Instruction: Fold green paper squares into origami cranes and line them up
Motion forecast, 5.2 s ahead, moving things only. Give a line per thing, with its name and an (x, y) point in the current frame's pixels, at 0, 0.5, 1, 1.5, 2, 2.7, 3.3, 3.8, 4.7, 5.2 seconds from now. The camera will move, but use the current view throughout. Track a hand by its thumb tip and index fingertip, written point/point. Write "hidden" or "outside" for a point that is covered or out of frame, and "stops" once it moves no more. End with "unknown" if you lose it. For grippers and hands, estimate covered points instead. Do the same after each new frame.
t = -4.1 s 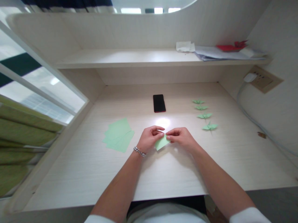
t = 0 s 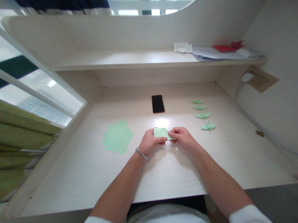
partly folded green origami paper: (162, 133) (164, 135) (165, 136) (163, 134) (163, 142) (160, 139) (166, 130) (162, 128) (166, 139) (165, 144)
left hand: (168, 139)/(164, 135) (169, 141)/(165, 135) (170, 142)/(166, 136) (168, 139)/(165, 134) (164, 135)/(165, 138) (161, 133)/(161, 134) (160, 130)/(161, 130) (163, 131)/(159, 127) (165, 138)/(165, 135) (163, 139)/(165, 138)
right hand: (168, 133)/(171, 138) (168, 132)/(169, 135) (169, 130)/(169, 134) (169, 133)/(170, 137) (166, 137)/(166, 140) (169, 135)/(168, 137) (174, 129)/(174, 131) (168, 133)/(168, 126) (169, 136)/(168, 135) (168, 138)/(166, 137)

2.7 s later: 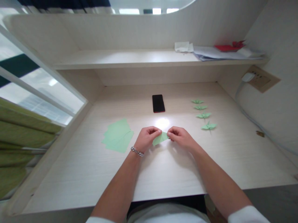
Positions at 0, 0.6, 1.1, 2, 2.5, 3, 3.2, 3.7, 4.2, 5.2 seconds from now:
partly folded green origami paper: (161, 138) (167, 130) (162, 128) (167, 138) (165, 143) (165, 141) (166, 142) (164, 140) (164, 142) (165, 133)
left hand: (162, 132)/(161, 134) (160, 129)/(161, 129) (163, 130)/(160, 126) (165, 137)/(165, 134) (164, 138)/(165, 137) (164, 134)/(164, 130) (166, 137)/(164, 131) (164, 133)/(163, 128) (166, 135)/(163, 131) (167, 135)/(167, 133)
right hand: (169, 134)/(169, 137) (174, 128)/(174, 131) (169, 133)/(168, 126) (170, 135)/(168, 135) (168, 137)/(166, 137) (168, 137)/(166, 135) (168, 137)/(166, 135) (166, 137)/(165, 135) (166, 137)/(165, 136) (169, 133)/(167, 135)

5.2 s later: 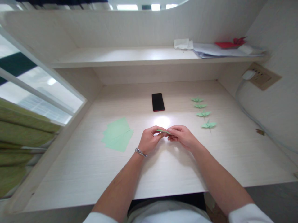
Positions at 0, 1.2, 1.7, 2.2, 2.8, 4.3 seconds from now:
right hand: (169, 131)/(167, 133) (169, 133)/(166, 133) (167, 137)/(162, 132) (166, 134)/(165, 135) (165, 134)/(165, 135) (169, 132)/(171, 137)

